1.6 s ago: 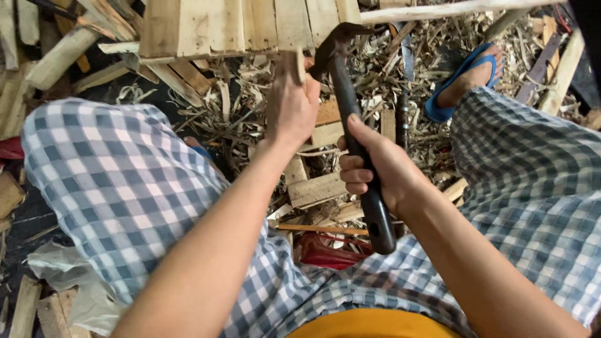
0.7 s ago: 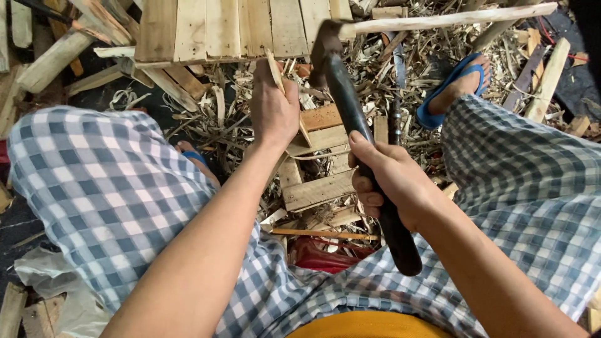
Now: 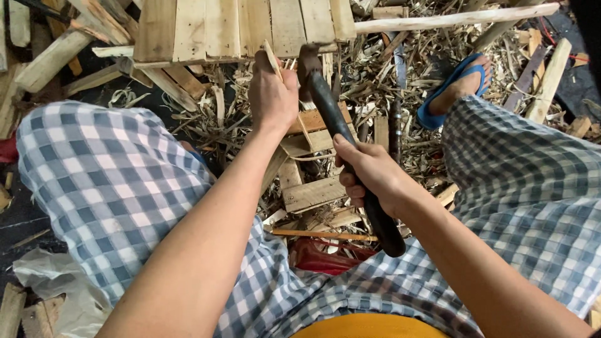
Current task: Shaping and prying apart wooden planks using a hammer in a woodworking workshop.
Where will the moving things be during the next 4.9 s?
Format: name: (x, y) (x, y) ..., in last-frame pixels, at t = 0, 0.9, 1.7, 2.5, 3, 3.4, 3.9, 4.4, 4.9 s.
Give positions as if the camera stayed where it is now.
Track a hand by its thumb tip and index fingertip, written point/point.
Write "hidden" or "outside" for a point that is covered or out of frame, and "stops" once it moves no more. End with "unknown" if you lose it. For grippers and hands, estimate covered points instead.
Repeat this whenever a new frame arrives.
black-handled claw hammer: (346, 143) (346, 130) (345, 152) (354, 165) (367, 184) (390, 133) (409, 132) (425, 133) (390, 152)
thin pale wooden slat: (286, 92) (285, 93) (286, 94) (291, 97) (298, 100) (307, 118) (315, 127) (320, 138) (307, 137)
left hand: (283, 69)/(279, 64) (282, 71)/(285, 73) (281, 72)/(281, 69) (287, 76)/(286, 69) (300, 84)/(303, 75) (315, 109)/(316, 98) (321, 120)/(321, 102) (326, 131)/(329, 118) (313, 127)/(316, 111)
right hand: (340, 140)/(341, 164) (340, 126)/(342, 152) (337, 149)/(340, 171) (341, 152)/(344, 172) (357, 168)/(353, 190) (383, 104)/(373, 144) (406, 100)/(387, 131) (427, 108)/(416, 134) (387, 128)/(374, 155)

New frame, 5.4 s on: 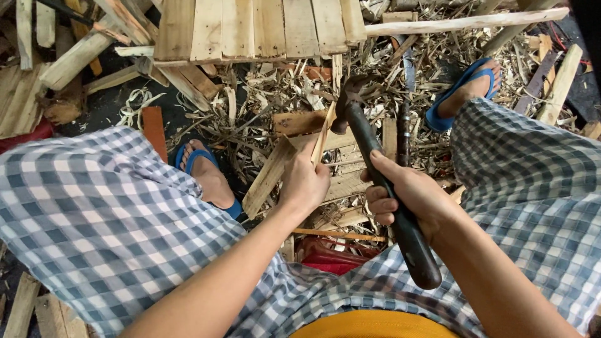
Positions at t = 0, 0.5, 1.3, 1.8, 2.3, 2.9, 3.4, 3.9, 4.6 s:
black-handled claw hammer: (378, 171) (376, 169) (361, 164) (364, 170) (375, 150) (377, 150) (376, 146) (378, 179) (387, 184)
thin pale wooden slat: (321, 139) (323, 129) (324, 124) (322, 125) (322, 128) (322, 132) (323, 133) (318, 127) (340, 113)
left hand: (322, 167)/(322, 139) (322, 154)/(316, 148) (312, 154)/(322, 161) (307, 169)/(304, 178) (323, 180)/(323, 186) (319, 172)/(323, 182) (318, 175)/(321, 181) (317, 161)/(320, 168) (322, 147)/(327, 122)
right hand: (376, 151)/(359, 177) (372, 151)/(364, 177) (356, 150)/(351, 175) (361, 148)/(357, 172) (372, 130)/(372, 153) (371, 135)/(367, 158) (372, 131)/(367, 156) (374, 160)/(370, 181) (383, 162)/(380, 178)

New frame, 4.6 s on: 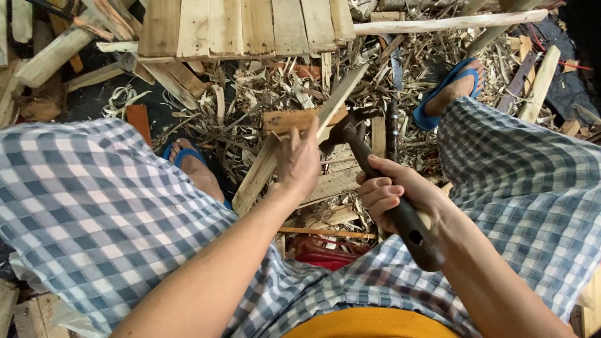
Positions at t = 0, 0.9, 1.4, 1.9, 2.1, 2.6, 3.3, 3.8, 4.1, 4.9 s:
black-handled claw hammer: (377, 178) (365, 190) (369, 180) (383, 172) (389, 170) (383, 174) (390, 168) (380, 176) (377, 181) (388, 172)
thin pale wooden slat: (331, 108) (315, 110) (328, 115) (329, 122) (320, 119) (318, 111) (316, 110) (326, 98) (324, 99) (320, 117)
left hand: (312, 142)/(317, 117) (310, 144)/(307, 124) (315, 154)/(323, 138) (318, 157)/(313, 146) (315, 155)/(315, 137) (316, 144)/(311, 122) (311, 150)/(310, 133) (310, 128)/(309, 113) (312, 126)/(315, 122) (317, 144)/(316, 135)
right hand: (373, 157)/(370, 173) (356, 174)/(354, 190) (361, 157)/(358, 175) (370, 157)/(374, 168) (374, 154)/(379, 166) (366, 162)/(372, 170) (372, 156)/(379, 162) (367, 169)/(373, 175) (362, 175)/(369, 181) (375, 152)/(373, 163)

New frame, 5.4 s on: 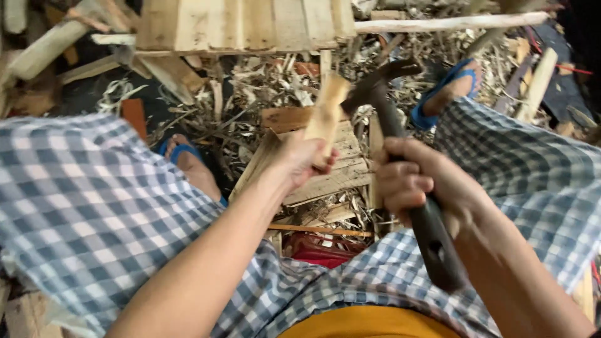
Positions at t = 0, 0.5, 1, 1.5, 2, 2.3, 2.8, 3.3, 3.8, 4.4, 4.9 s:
black-handled claw hammer: (403, 161) (387, 168) (387, 166) (370, 160) (374, 161) (383, 154) (363, 172) (367, 172) (373, 177) (382, 176) (386, 176)
thin pale wooden slat: (325, 119) (320, 122) (319, 125) (326, 132) (330, 135) (324, 128) (327, 135) (337, 137) (332, 128) (330, 118) (321, 109)
left hand: (324, 137)/(322, 127) (319, 138)/(317, 125) (314, 141)/(314, 133) (321, 149)/(318, 140) (328, 153)/(331, 146) (324, 146)/(329, 144) (328, 152)/(326, 137) (334, 147)/(332, 136) (333, 139)/(332, 129) (323, 141)/(314, 122) (325, 150)/(323, 138)
right hand: (388, 142)/(396, 157) (373, 155)/(380, 165) (371, 155)/(367, 168) (357, 154)/(347, 163) (361, 155)/(365, 169) (362, 158)/(369, 174) (354, 164)/(354, 176) (356, 157)/(360, 173) (358, 167)/(361, 179) (367, 168)/(363, 175) (370, 170)/(364, 174)

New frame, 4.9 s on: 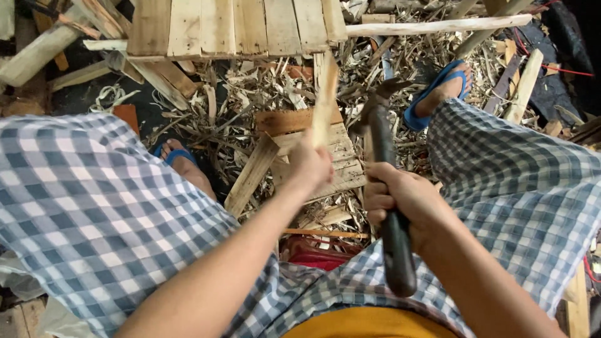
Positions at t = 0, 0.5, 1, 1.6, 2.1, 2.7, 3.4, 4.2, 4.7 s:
black-handled claw hammer: (386, 177) (395, 169) (398, 166) (384, 179) (406, 183) (447, 178) (453, 179) (456, 182) (458, 185)
thin pale wooden slat: (322, 111) (311, 108) (331, 113) (324, 103) (333, 97) (349, 96) (359, 103) (358, 121) (356, 129)
left hand: (325, 150)/(323, 139) (307, 144)/(301, 131) (322, 145)/(319, 134) (320, 141)/(319, 132) (313, 120)/(322, 134) (315, 120)/(324, 123) (320, 121)/(325, 115) (316, 148)/(321, 133) (301, 152)/(333, 130)
right hand: (369, 171)/(364, 174) (375, 166)/(372, 171) (381, 164)/(386, 170) (367, 173)/(368, 179) (399, 172)/(376, 182) (443, 160)/(410, 180) (446, 155)/(416, 179) (460, 168)/(430, 187) (455, 180)/(437, 205)

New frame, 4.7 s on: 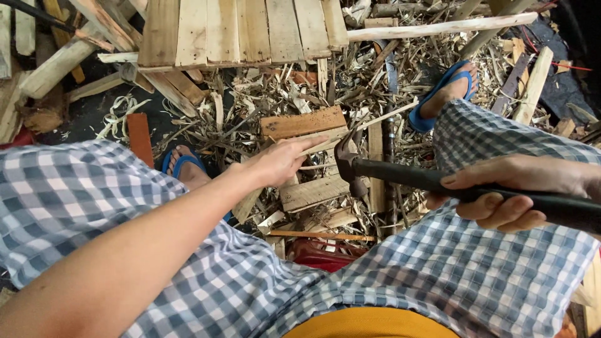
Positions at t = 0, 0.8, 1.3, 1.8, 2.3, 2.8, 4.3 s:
black-handled claw hammer: (455, 184) (455, 179) (453, 187) (453, 185) (452, 182) (454, 191) (414, 198)
thin pale wooden slat: (352, 131) (349, 125) (344, 112) (347, 113) (348, 118) (355, 130) (327, 107)
left hand: (298, 156)/(329, 132) (290, 152)/(325, 125) (311, 163)/(321, 138) (313, 164)/(317, 135) (315, 165)/(320, 138) (299, 160)/(325, 135) (317, 115)/(324, 145)
right hand: (452, 179)/(434, 205) (453, 174)/(440, 208) (453, 187)/(429, 213) (458, 183)/(428, 207) (456, 178)/(422, 200) (463, 184)/(439, 208) (402, 195)/(401, 212)

